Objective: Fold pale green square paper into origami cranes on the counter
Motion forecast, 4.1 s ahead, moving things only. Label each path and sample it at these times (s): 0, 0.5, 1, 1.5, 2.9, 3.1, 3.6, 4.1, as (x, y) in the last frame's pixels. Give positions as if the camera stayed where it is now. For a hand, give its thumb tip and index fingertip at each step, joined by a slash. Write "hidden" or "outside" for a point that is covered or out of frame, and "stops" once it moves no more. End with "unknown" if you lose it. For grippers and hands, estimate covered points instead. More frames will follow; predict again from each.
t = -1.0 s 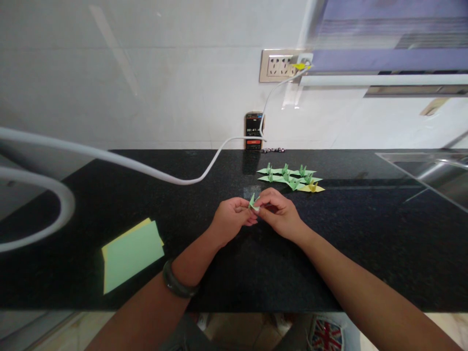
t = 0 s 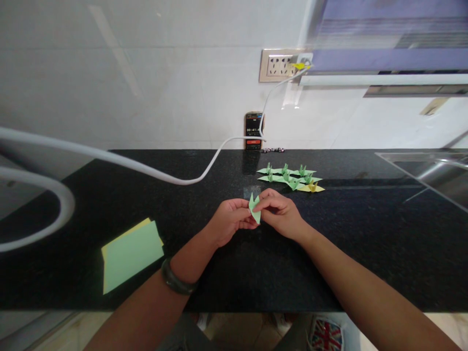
right hand: (260, 211)/(255, 212) (259, 210)/(254, 208) (259, 212)/(256, 213) (260, 205)/(258, 208) (254, 210)/(255, 209) (255, 209)/(256, 211) (258, 209)/(264, 216) (256, 208)/(261, 215)

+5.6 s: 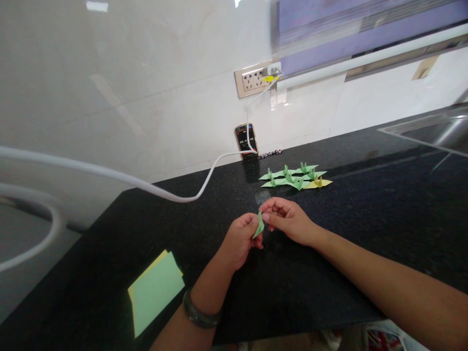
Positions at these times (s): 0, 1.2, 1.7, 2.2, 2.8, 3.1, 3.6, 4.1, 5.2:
pale green origami crane: (260, 225) (259, 225) (258, 214) stops
left hand: (259, 218)/(263, 227) (260, 218)/(263, 226) (260, 216)/(257, 215) (257, 215)/(255, 214) (256, 215)/(261, 214) (258, 217)/(262, 215) (258, 217)/(255, 213) (259, 217)/(258, 213) (255, 214)/(261, 212)

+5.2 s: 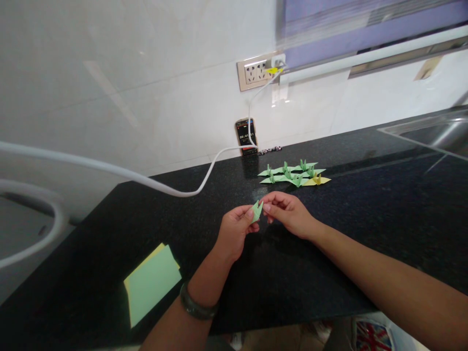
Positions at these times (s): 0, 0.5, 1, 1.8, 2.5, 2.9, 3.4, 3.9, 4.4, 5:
left hand: (255, 211)/(260, 208) (256, 211)/(259, 210) (260, 215)/(261, 216) (259, 214)/(258, 220) (257, 212)/(257, 219) (254, 210)/(256, 211) (253, 208)/(249, 208) (257, 213)/(254, 208) (258, 212)/(256, 213) (254, 211)/(263, 224)
right hand: (265, 208)/(261, 206) (264, 209)/(262, 205) (266, 215)/(262, 213) (267, 218)/(263, 221) (267, 219)/(264, 221) (264, 212)/(261, 218) (267, 207)/(269, 212) (261, 211)/(258, 209) (264, 212)/(265, 221) (266, 210)/(266, 220)

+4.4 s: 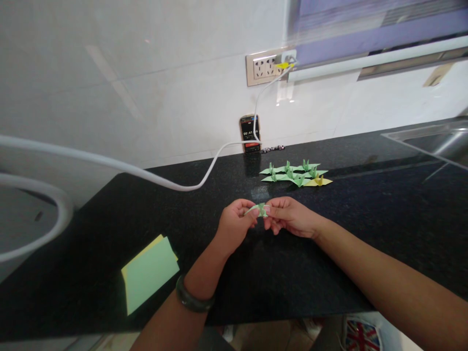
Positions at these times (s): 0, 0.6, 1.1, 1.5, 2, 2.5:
left hand: (259, 210)/(257, 211) (255, 208)/(264, 221) stops

